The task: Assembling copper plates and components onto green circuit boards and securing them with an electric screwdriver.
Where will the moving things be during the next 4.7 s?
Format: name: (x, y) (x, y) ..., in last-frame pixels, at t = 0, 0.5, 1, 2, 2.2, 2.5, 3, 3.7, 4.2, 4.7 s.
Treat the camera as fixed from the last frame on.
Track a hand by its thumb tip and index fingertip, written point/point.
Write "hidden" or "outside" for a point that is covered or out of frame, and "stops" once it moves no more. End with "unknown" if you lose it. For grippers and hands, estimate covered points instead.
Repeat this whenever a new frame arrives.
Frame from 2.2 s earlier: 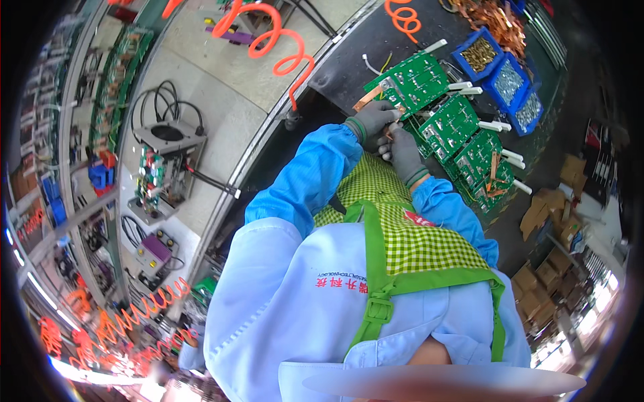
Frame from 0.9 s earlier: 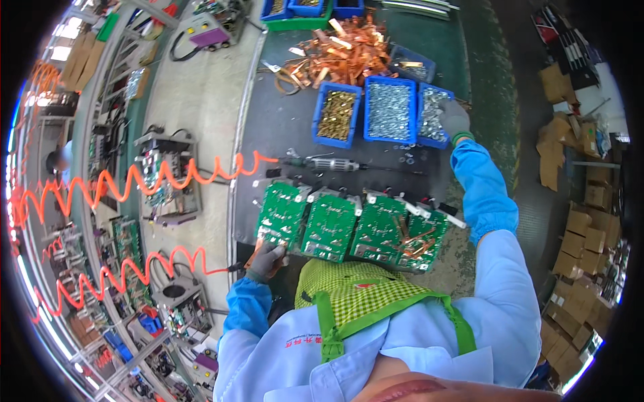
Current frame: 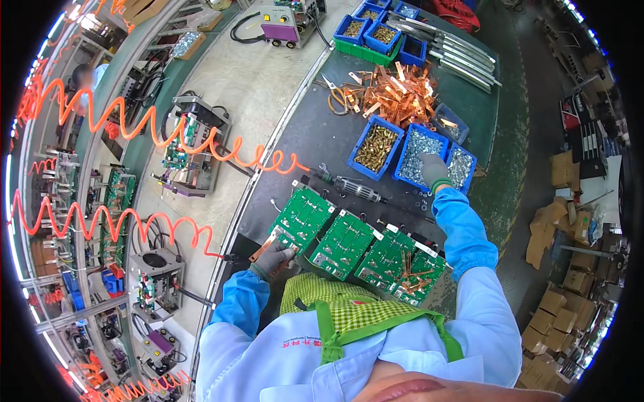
left hand: (293, 251)/(296, 250) (299, 245)/(302, 245) (304, 244)/(308, 243) (306, 243)/(311, 243) (307, 242)/(312, 242) (307, 242)/(311, 244) (307, 242)/(309, 244) (307, 241)/(310, 243) stops
right hand: (422, 163)/(421, 157) (317, 232)/(316, 219) (301, 242)/(301, 233) (310, 240)/(308, 230) (308, 240)/(304, 230) (308, 242)/(307, 233) (310, 238)/(309, 231) (309, 241)/(306, 234) (307, 242)/(306, 235) (299, 240)/(307, 232)

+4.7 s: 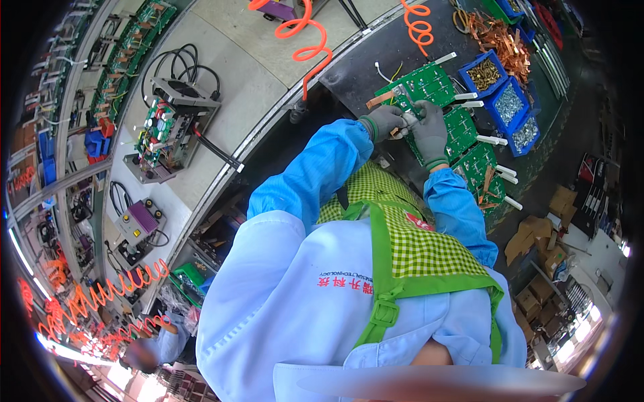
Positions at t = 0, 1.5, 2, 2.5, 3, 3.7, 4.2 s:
flat copper strip: hidden (484, 177) (470, 173) (429, 190) (422, 183) (417, 149) (410, 147)
left hand: (405, 124)/(408, 124) (405, 153)/(409, 147) (390, 150)/(388, 141) (409, 131)/(412, 138) (415, 135)/(414, 139) (411, 135)/(417, 143) (415, 141)/(415, 144)
right hand: (409, 113)/(417, 108) (481, 187)/(487, 185) (470, 186)/(474, 176) (430, 187)/(430, 179) (422, 181)/(420, 181) (418, 152)/(409, 158) (410, 162)/(403, 166)

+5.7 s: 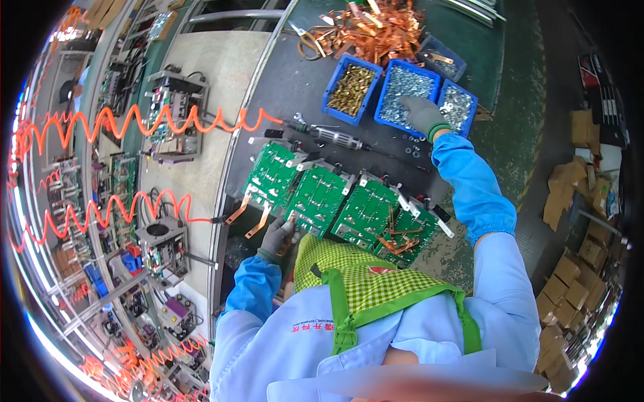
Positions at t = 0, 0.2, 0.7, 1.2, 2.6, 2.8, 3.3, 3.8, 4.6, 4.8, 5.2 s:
flat copper strip: (290, 227) (289, 228) (287, 229) (283, 241) (284, 240) (283, 239) (283, 241) (285, 237) (288, 237) (288, 239) (280, 237)
left hand: (289, 222)/(295, 219) (291, 222)/(296, 219) (298, 216)/(302, 217) (303, 214)/(309, 212) (306, 212)/(311, 211) (306, 212)/(311, 211) (307, 214)/(311, 213) (307, 213)/(312, 209) (311, 215)/(315, 212) (308, 215)/(314, 210) (299, 217)/(306, 216)
right hand: (407, 111)/(400, 99) (403, 110)/(399, 106) (366, 152)/(363, 144) (301, 212)/(302, 207) (304, 212)/(303, 205) (305, 212)/(302, 205) (305, 212)/(305, 206) (303, 209)/(311, 205) (300, 215)/(308, 206) (307, 220)/(310, 208) (309, 240)/(317, 232)

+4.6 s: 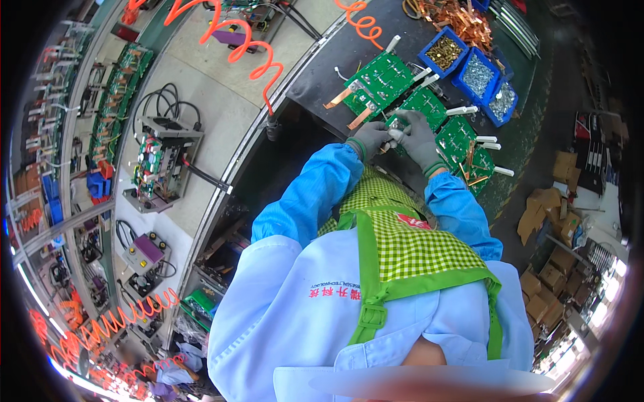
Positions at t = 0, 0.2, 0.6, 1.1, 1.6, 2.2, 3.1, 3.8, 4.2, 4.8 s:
flat copper strip: hidden hidden hidden hidden (463, 165) (468, 187) (414, 164) (399, 158) (390, 162) (376, 174)
left hand: (393, 137)/(395, 136) (391, 136)/(394, 134) (385, 134)/(387, 137) (375, 173)/(383, 171) (405, 172)/(408, 166) (388, 144)/(392, 143) (399, 147)/(408, 152) (406, 146)/(406, 149) (399, 148)/(397, 154) (383, 156)/(384, 156)
right hand: (396, 129)/(402, 125) (398, 137)/(402, 127) (407, 152)/(413, 148) (465, 184)/(470, 180) (457, 181)/(461, 175) (474, 189)/(473, 188) (417, 165)/(406, 171) (461, 165)/(448, 169) (520, 115)/(519, 111) (494, 97)/(496, 97)

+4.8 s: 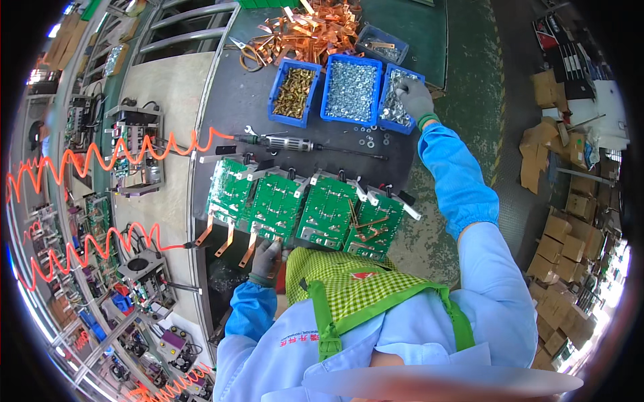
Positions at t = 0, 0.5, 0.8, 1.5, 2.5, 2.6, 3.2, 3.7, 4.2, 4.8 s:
left hand: (277, 242)/(281, 238) (280, 241)/(285, 238) (283, 239)/(288, 235) (290, 235)/(295, 233) (295, 226)/(299, 223) stops
right hand: (398, 92)/(402, 88) (398, 88)/(401, 84) (404, 74)/(405, 72) (373, 90)/(374, 84) (291, 225)/(291, 216) (294, 223)/(292, 215) (298, 230)/(289, 221) (294, 231)/(289, 224) (293, 227)/(296, 219) (292, 239)/(295, 226)

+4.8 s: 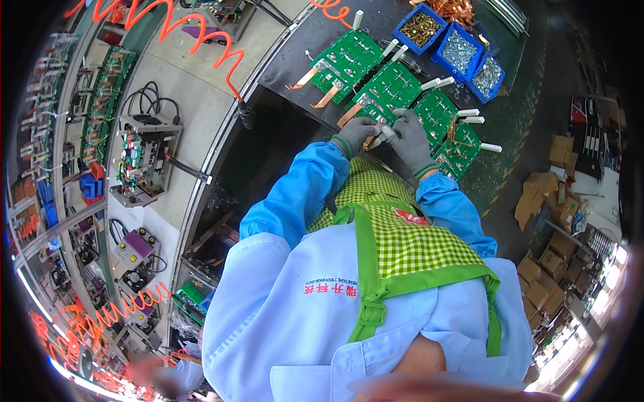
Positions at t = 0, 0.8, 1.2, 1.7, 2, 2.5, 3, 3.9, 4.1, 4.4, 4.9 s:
flat copper strip: hidden (453, 134) (451, 140) (425, 172) (412, 150) (401, 144) (393, 145) (386, 145) stops
left hand: (377, 129)/(381, 129) (354, 159)/(356, 156) (387, 142)/(390, 144) (392, 130)/(397, 136) (392, 130)/(402, 137) (404, 133)/(408, 146) (397, 134)/(400, 136) (392, 134)/(389, 138) (388, 137)/(387, 141) (392, 134)/(391, 137) (390, 137)/(392, 142)
right hand: (385, 132)/(390, 121) (456, 148)/(463, 144) (453, 158)/(457, 156) (433, 157)/(420, 156) (412, 150)/(397, 167) (403, 141)/(388, 157) (480, 139)/(464, 140) (484, 73)/(485, 70) (470, 61)/(467, 55) (455, 59)/(451, 59) (484, 58)/(483, 54)

